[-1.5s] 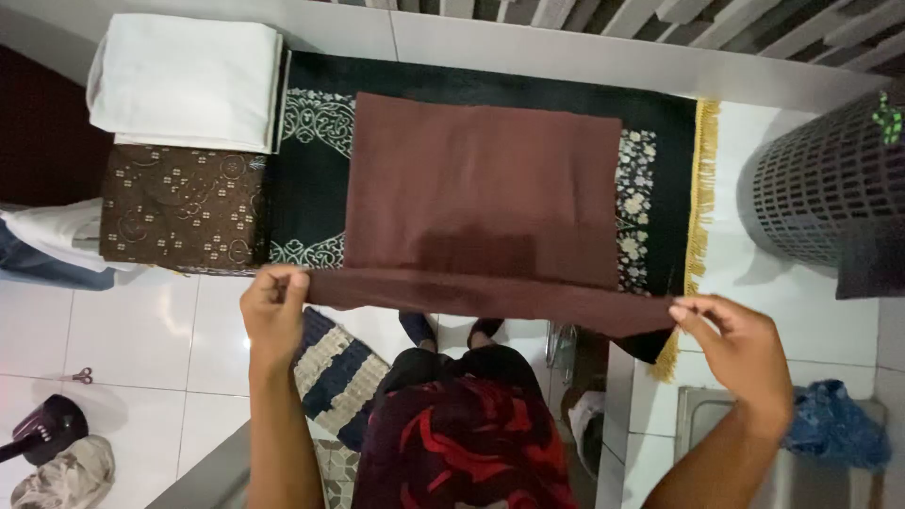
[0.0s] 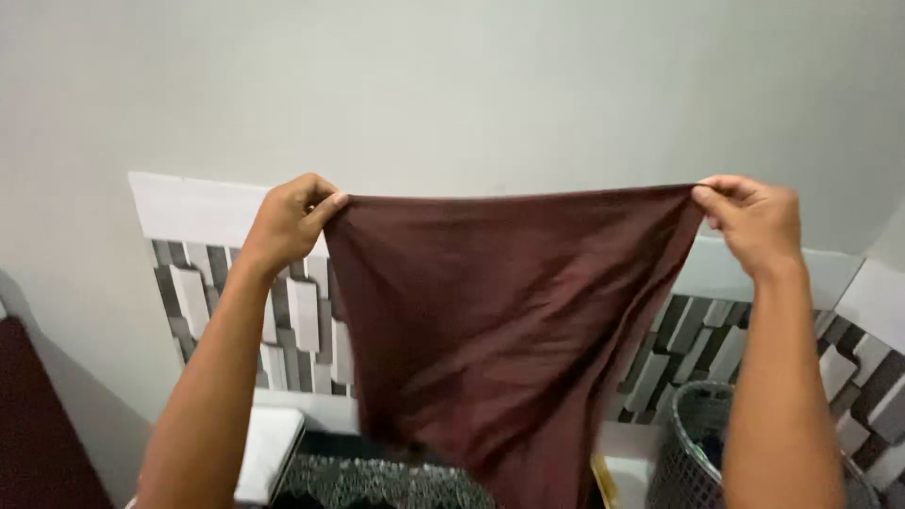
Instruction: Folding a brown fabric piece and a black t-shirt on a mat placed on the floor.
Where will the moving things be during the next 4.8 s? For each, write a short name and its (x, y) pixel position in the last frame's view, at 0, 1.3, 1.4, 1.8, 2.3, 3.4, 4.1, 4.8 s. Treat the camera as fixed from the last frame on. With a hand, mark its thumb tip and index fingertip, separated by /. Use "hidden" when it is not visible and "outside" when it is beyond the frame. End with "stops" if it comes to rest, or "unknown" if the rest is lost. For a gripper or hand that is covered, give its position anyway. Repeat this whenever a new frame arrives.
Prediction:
brown fabric piece: (498, 325) (492, 340) (494, 338) (506, 330) (492, 341) (391, 357) (467, 326) (556, 337)
left hand: (343, 196)/(337, 203) (359, 174)/(352, 180) (347, 162)/(339, 166) (316, 137)/(316, 146) (470, 174)/(467, 160) (353, 207)/(349, 191) (390, 231)/(382, 227) (512, 295)/(497, 292)
right hand: (696, 190)/(694, 186) (700, 227)/(699, 227) (695, 215)/(696, 216) (705, 190)/(703, 188) (534, 183)/(513, 153) (503, 258)/(513, 237) (541, 234)/(555, 221) (612, 206)/(613, 196)

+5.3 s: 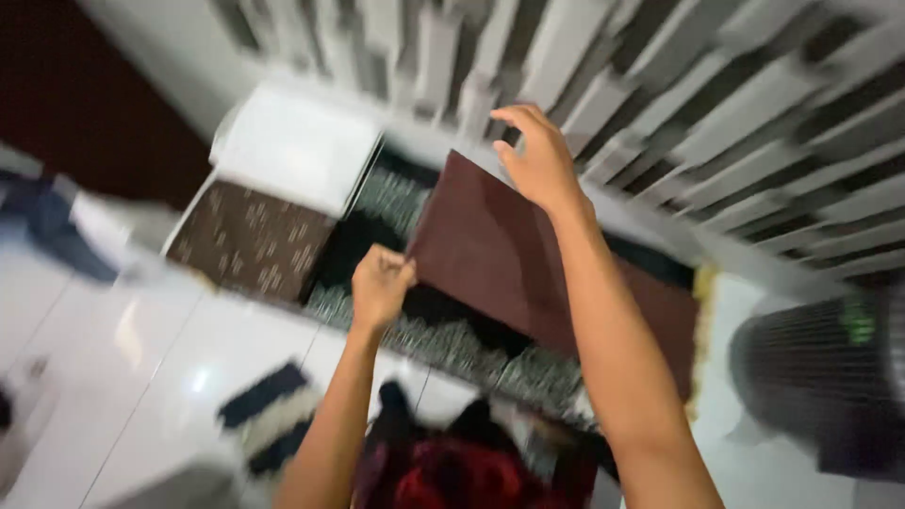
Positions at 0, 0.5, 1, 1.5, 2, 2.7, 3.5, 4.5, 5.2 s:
brown fabric piece: (544, 279) (541, 262) (501, 283) (506, 294) stops
left hand: (412, 261)/(401, 266) (392, 269)/(373, 266) (341, 305)/(330, 319) (361, 308)/(352, 294) (395, 314)/(368, 277) (436, 336)/(400, 307) (508, 306)/(511, 290) (494, 337)/(459, 275) (379, 260)/(347, 243)
right hand: (497, 148)/(493, 121) (638, 344)/(658, 330) (666, 366)/(672, 376) (647, 365)/(659, 337) (640, 335)/(666, 314) (622, 277)/(637, 254) (600, 338)/(609, 315) (658, 332)/(685, 313) (602, 296)/(631, 271)

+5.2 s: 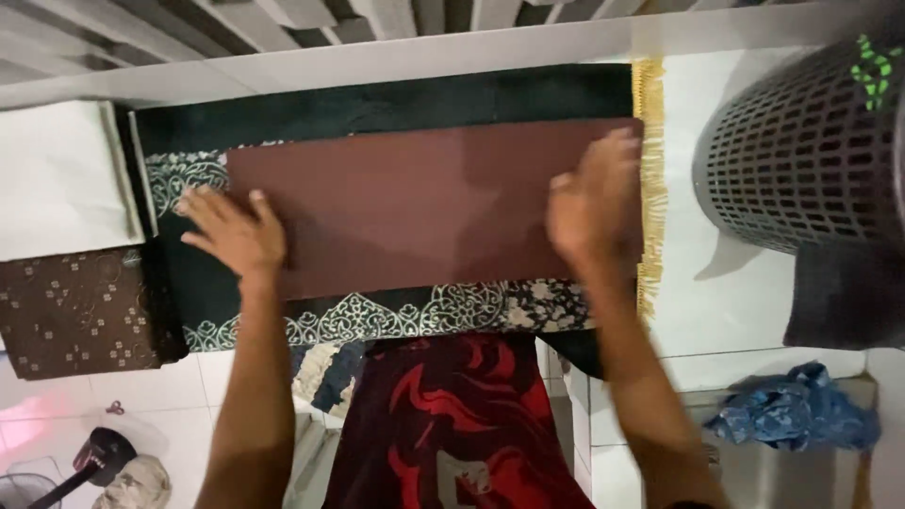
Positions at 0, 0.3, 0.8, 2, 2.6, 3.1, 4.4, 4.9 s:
brown fabric piece: (436, 209) (436, 209) (436, 209) (412, 222) (402, 193) (397, 198) (414, 220) (414, 220)
left hand: (269, 198)/(216, 186) (366, 261)/(344, 221) (352, 234)/(319, 192) (177, 186)/(165, 176) (218, 289)/(210, 276) (222, 274)/(210, 273) (309, 248)/(275, 219) (294, 278)/(238, 211)
right hand: (559, 181)/(594, 141) (456, 246)/(463, 208) (424, 212)/(440, 169) (639, 179)/(642, 160) (591, 266)/(608, 239) (577, 232)/(602, 231) (474, 225)/(498, 189) (536, 219)/(571, 184)

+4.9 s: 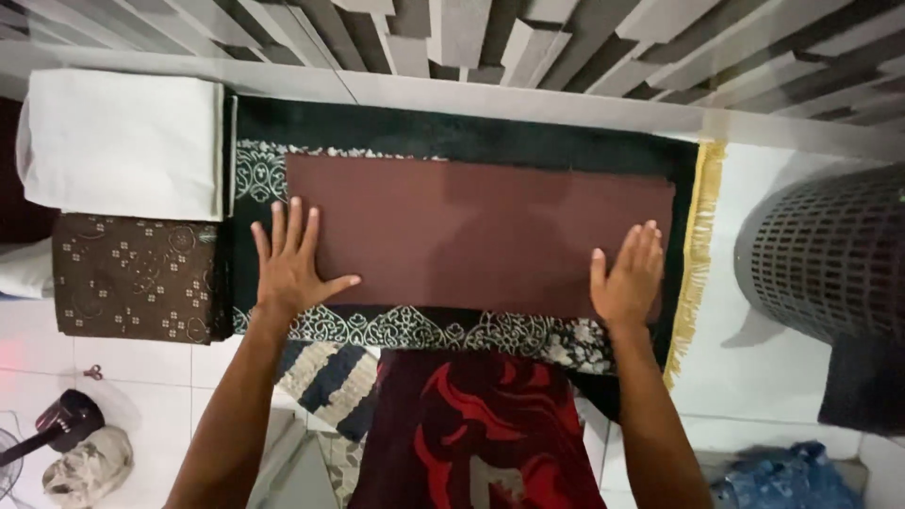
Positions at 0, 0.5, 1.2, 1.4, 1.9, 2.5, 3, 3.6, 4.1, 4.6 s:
left hand: (358, 285)/(313, 213) (466, 216)/(464, 174) (342, 207)/(306, 169) (470, 226)/(467, 188) (404, 280)/(407, 243) (416, 285)/(409, 245) (447, 294)/(438, 245) (314, 280)/(269, 258) (358, 283)/(338, 244) (383, 283)/(341, 261)
right hand: (597, 256)/(637, 228) (473, 216)/(481, 179) (615, 227)/(652, 197) (487, 216)/(487, 184) (599, 221)/(624, 188) (590, 277)/(603, 245) (451, 262)/(443, 229) (520, 283)/(545, 254) (507, 271)/(530, 236) (631, 285)/(676, 272)

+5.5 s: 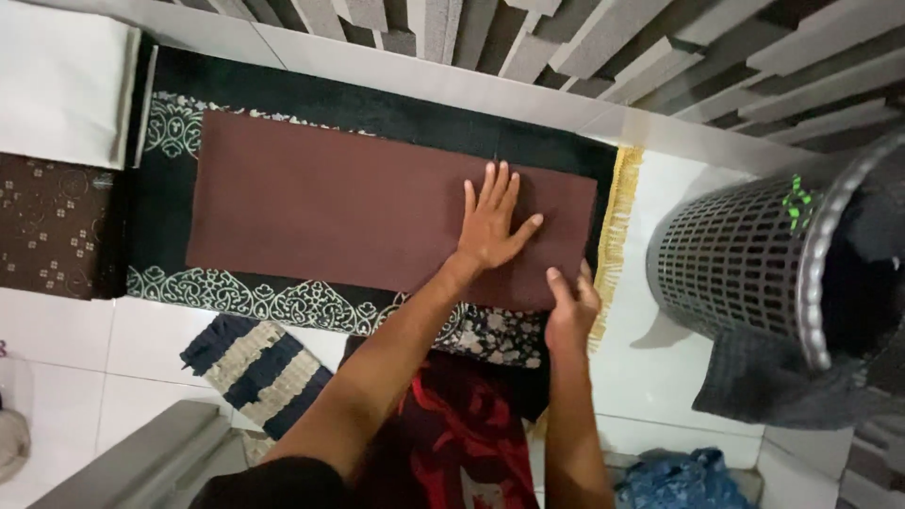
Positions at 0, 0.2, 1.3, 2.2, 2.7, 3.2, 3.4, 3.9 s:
brown fabric piece: (396, 212) (376, 210) (306, 193) (291, 181) (299, 190) stops
left hand: (537, 220)/(510, 172) (503, 206)/(501, 176) (294, 144)/(350, 140) (329, 212)/(312, 198) (353, 142)/(332, 125) (363, 145)/(333, 96) (392, 194)/(390, 145) (380, 210)/(374, 163)
right hand: (552, 271)/(562, 250) (485, 265)/(493, 261) (362, 250)/(382, 214) (405, 207)/(423, 170) (408, 180)/(437, 142) (386, 185)/(394, 136) (395, 183)/(411, 143) (410, 194)/(420, 171)

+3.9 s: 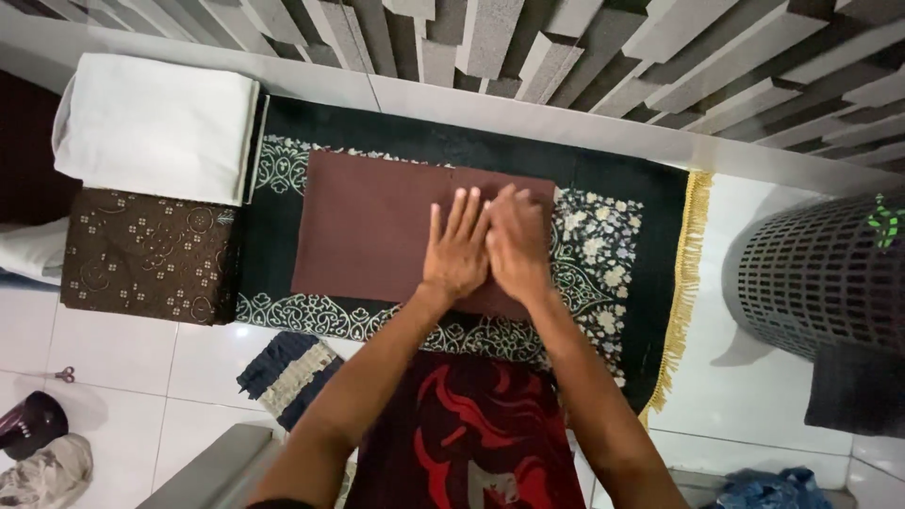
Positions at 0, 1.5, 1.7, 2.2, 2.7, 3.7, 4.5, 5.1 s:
left hand: (484, 242)/(480, 201) (460, 231)/(438, 221) (461, 247)/(434, 246) (448, 256)/(434, 240) (454, 176)/(440, 147) (458, 254)/(412, 208) (453, 246)/(423, 208) (509, 275)/(493, 230)
right hand: (507, 226)/(514, 205) (526, 251)/(547, 227) (525, 251)/(548, 226) (502, 226)/(531, 191) (498, 214)/(518, 178) (503, 271)/(531, 238) (498, 265)/(527, 234) (537, 216)/(561, 188)

